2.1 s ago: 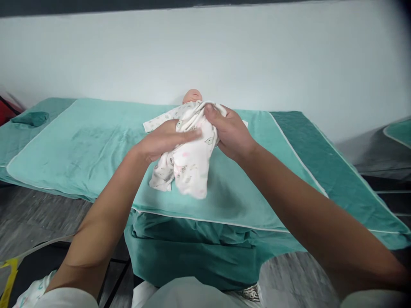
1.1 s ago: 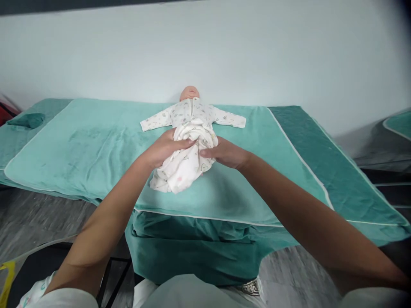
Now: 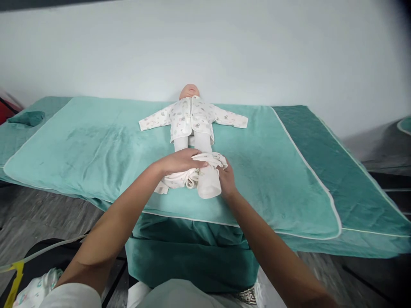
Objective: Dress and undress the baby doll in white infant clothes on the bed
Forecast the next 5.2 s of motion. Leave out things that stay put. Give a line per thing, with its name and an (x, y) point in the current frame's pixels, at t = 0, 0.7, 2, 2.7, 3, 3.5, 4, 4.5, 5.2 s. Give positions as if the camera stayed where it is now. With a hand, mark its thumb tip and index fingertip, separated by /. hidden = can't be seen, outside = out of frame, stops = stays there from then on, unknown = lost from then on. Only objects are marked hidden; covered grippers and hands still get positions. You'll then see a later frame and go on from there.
white printed baby pants: (199, 175) (201, 153) (185, 151) (184, 147) (185, 147) (182, 149) (185, 151) (183, 150) (188, 152)
left hand: (209, 167)/(209, 162) (196, 140)/(200, 138) (178, 137)/(177, 135) (188, 131)/(184, 134) (190, 119)/(184, 127) (186, 121)/(181, 129) (185, 126)/(180, 134) (182, 122)/(177, 130) (197, 135)/(190, 138)
right hand: (209, 164)/(212, 162) (210, 151)/(209, 149) (187, 146)/(190, 141) (191, 139)/(191, 134) (189, 144)/(189, 138) (185, 150)/(187, 146) (190, 152)/(185, 149) (188, 152)/(181, 144) (195, 128)/(192, 130)

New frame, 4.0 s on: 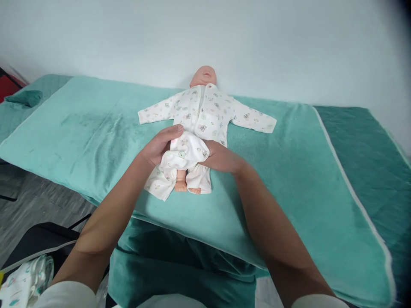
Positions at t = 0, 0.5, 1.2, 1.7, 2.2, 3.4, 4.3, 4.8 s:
white printed baby pants: (182, 160) (180, 158) (186, 162) (188, 160) (187, 161) (191, 176) (187, 188) (182, 177)
left hand: (185, 129)/(178, 137) (182, 122)/(176, 132) (200, 142)/(192, 143) (196, 134)/(196, 138) (192, 134)/(195, 137) (186, 162)/(187, 160) (171, 185)/(169, 192) (167, 160)/(167, 163)
right hand: (189, 162)/(184, 155) (187, 162)/(180, 149) (200, 132)/(196, 132) (193, 146)/(190, 136) (188, 154)/(185, 145) (186, 158)/(190, 161) (185, 170)/(190, 172) (185, 168)/(186, 164)

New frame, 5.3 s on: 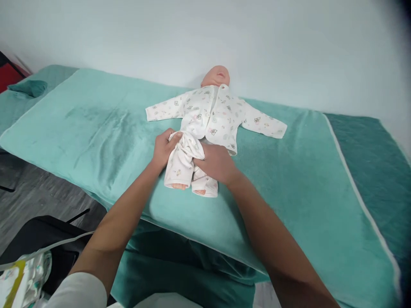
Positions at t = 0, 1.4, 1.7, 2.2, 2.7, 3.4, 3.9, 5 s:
white printed baby pants: (188, 166) (196, 164) (196, 164) (196, 164) (196, 164) (197, 169) (200, 157) (199, 157)
left hand: (183, 130)/(175, 142) (187, 137)/(188, 126) (198, 137)/(198, 126) (159, 114)/(157, 125) (180, 128)/(177, 128) (184, 155)/(182, 156) (188, 126)/(188, 127) (185, 148)/(193, 132)
right hand: (196, 156)/(193, 154) (216, 150)/(206, 149) (214, 139)/(217, 135) (249, 121)/(248, 130) (235, 144)/(238, 148) (220, 150)/(227, 152) (228, 135)/(230, 137) (226, 143)/(230, 146)

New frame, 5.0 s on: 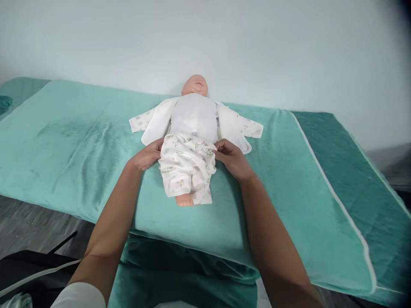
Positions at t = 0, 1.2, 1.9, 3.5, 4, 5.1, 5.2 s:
white printed baby pants: (187, 166) (191, 168) (191, 166) (190, 157) stops
left hand: (173, 159)/(179, 141) (172, 155)/(165, 150) (173, 139)/(167, 142) (170, 123)/(171, 124) (170, 123)/(169, 124) (177, 125)/(172, 126) (177, 126)/(173, 128)
right hand: (211, 151)/(215, 153) (216, 148)/(217, 140) (216, 145)/(214, 131) (206, 126)/(211, 125) (208, 129)/(209, 129) (206, 126)/(212, 127) (206, 126)/(213, 127)

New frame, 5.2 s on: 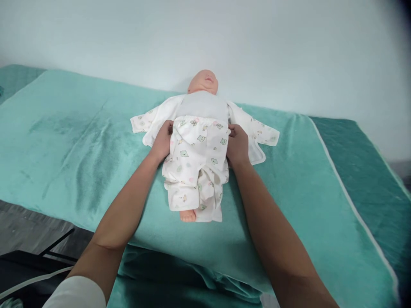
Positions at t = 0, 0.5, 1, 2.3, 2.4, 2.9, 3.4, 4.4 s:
white printed baby pants: (197, 165) (196, 167) (196, 162) (198, 156) (198, 156) (199, 152) (201, 150) (200, 144)
baby doll: (200, 139) (200, 139) (200, 139) (200, 139) (200, 139) (200, 139) (202, 136) (201, 130)
left hand: (184, 129)/(179, 130) (183, 124)/(181, 121) (187, 110)/(177, 113) (180, 101)/(188, 101) (180, 102)/(189, 101) (178, 123)/(183, 112) (182, 128)/(181, 123) unknown
right hand: (217, 129)/(224, 131) (216, 133)/(221, 128) (211, 113)/(221, 116) (217, 98)/(214, 99) (217, 100)/(212, 102) (223, 123)/(221, 120) (218, 125)/(218, 129) (214, 132)/(209, 129)

